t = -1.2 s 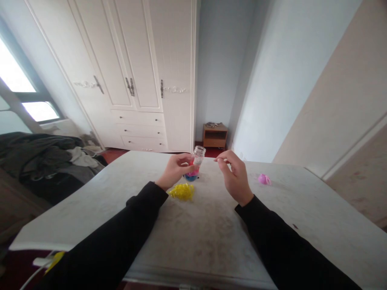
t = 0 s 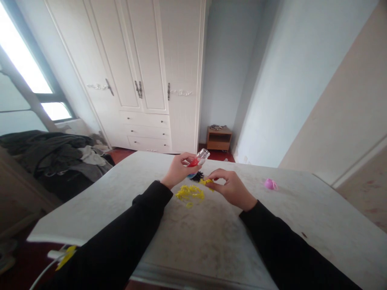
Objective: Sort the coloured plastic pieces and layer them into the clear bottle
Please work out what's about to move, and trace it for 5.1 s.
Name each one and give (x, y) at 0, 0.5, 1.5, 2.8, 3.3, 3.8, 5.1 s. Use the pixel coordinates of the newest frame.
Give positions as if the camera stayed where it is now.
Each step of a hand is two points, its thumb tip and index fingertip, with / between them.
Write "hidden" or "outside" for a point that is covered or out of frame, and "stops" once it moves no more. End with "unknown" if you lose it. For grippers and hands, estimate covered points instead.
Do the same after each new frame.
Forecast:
clear plastic bottle: (198, 161) (201, 170) (202, 178) (203, 177) (205, 177) (205, 178) (194, 160)
bunch of yellow plastic pieces: (207, 183) (222, 168) (220, 176) (217, 177) (217, 175) (216, 176) (195, 158)
left hand: (201, 167)/(198, 160) (204, 178)/(206, 169) (207, 185)/(210, 174) (208, 186)/(211, 177) (207, 184)/(210, 175) (208, 186)/(211, 176) (197, 159)/(194, 156)
right hand: (204, 184)/(204, 183) (218, 169)/(219, 168) (216, 176)/(221, 178) (219, 177)/(219, 177) (218, 172)/(220, 177) (219, 173)/(219, 174) (183, 210)/(184, 190)

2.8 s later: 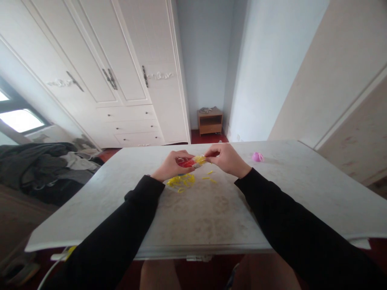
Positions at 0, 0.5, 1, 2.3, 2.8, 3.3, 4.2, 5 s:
clear plastic bottle: (190, 162) (192, 162) (192, 163) (178, 147) (178, 147) (187, 153) (191, 158) (192, 159)
bunch of yellow plastic pieces: (200, 160) (201, 158) (199, 158) (176, 144) (175, 144) (187, 153) hidden hidden
left hand: (195, 169)/(198, 160) (195, 168)/(197, 159) (196, 169)/(198, 160) (180, 145)/(177, 143) (183, 146)/(178, 144) (192, 159)/(189, 151) (195, 164)/(195, 156) (196, 166)/(196, 157)
right hand: (205, 159)/(205, 159) (203, 155)/(206, 159) (204, 156)/(205, 156) (176, 195)/(174, 177) (175, 184)/(174, 188) (203, 155)/(203, 156) (203, 150)/(203, 154) (203, 150)/(205, 153)

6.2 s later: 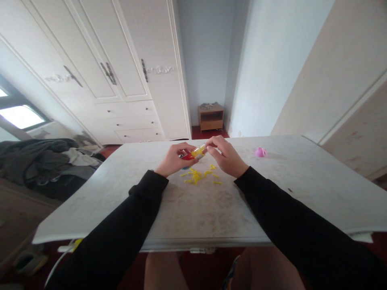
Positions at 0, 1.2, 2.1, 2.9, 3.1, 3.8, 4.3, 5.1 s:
left hand: (198, 161)/(198, 152) (199, 164)/(200, 154) (196, 156)/(197, 150) (196, 157)/(197, 150) (197, 157)/(197, 149) (199, 163)/(201, 153) (200, 164)/(201, 157) (195, 155)/(190, 147)
right hand: (208, 146)/(206, 150) (204, 148)/(200, 160) (210, 165)/(212, 157) (209, 166)/(207, 169) (213, 150)/(213, 152) (206, 149)/(207, 149) (206, 144)/(207, 143) (205, 157)/(205, 159)

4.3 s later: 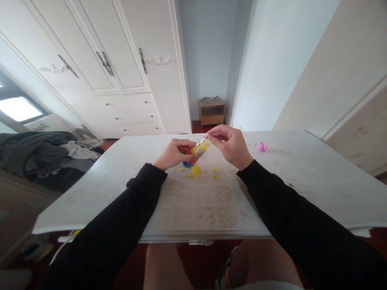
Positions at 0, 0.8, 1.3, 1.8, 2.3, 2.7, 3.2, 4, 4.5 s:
clear plastic bottle: (197, 151) (191, 144) (187, 141) (186, 140) (195, 149) (193, 150) (194, 149) (193, 150) (194, 147)
left hand: (200, 158)/(200, 151) (194, 149)/(190, 140) (188, 141)/(188, 139) (190, 143)/(185, 138) (198, 157)/(198, 150) (197, 155)/(198, 148) (196, 156)/(198, 149) (197, 157)/(199, 149) (198, 154)/(199, 143)
right hand: (206, 137)/(207, 136) (205, 151)/(204, 153) (193, 176)/(188, 169) (195, 161)/(196, 160) (203, 135)/(210, 137) (204, 136)/(205, 142) (206, 143)/(205, 145) (205, 148)/(207, 145) (207, 142)/(209, 138)

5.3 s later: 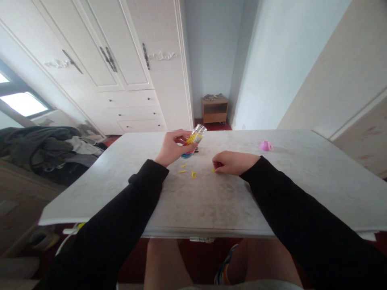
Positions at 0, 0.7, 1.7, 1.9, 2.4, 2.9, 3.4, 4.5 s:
clear plastic bottle: (193, 140) (193, 140) (196, 148) (197, 148) (191, 138) (187, 133) (191, 137) (194, 151)
left hand: (198, 145)/(196, 137) (197, 143)/(195, 136) (200, 154)/(202, 146) (201, 155)/(202, 147) (195, 140)/(191, 135) (192, 135)/(185, 130) (195, 144)/(192, 135) (202, 157)/(201, 150)
right hand: (217, 170)/(218, 171) (196, 176)/(190, 176) (209, 142)/(209, 143) (209, 143)/(210, 143) (211, 138)/(211, 143) (183, 171)/(183, 168) (213, 130)/(214, 133) (199, 146)/(205, 160)

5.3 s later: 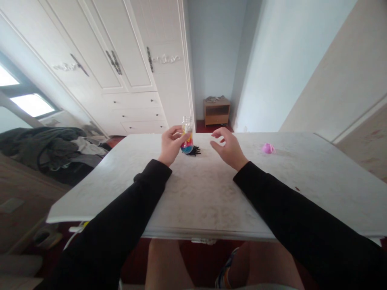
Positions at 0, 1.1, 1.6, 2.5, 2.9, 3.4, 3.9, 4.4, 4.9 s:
bunch of black plastic pieces: (195, 151) (192, 148) (199, 140) (196, 140) (195, 140) (195, 138) (194, 140) (192, 136) (184, 128)
left hand: (192, 135)/(188, 132) (185, 140)/(183, 132) (186, 147)/(189, 137) (190, 148)/(193, 137) (190, 147)/(193, 137) (191, 146)/(193, 136) (191, 148)/(193, 138) (191, 144)/(192, 134) (187, 136)/(183, 129)
right hand: (211, 143)/(209, 139) (195, 146)/(194, 146) (200, 141)/(201, 140) (198, 138)/(198, 141) (200, 138)/(199, 138) (204, 137)/(202, 136) (199, 139)/(195, 145) (206, 134)/(202, 135) (191, 153)/(188, 152)

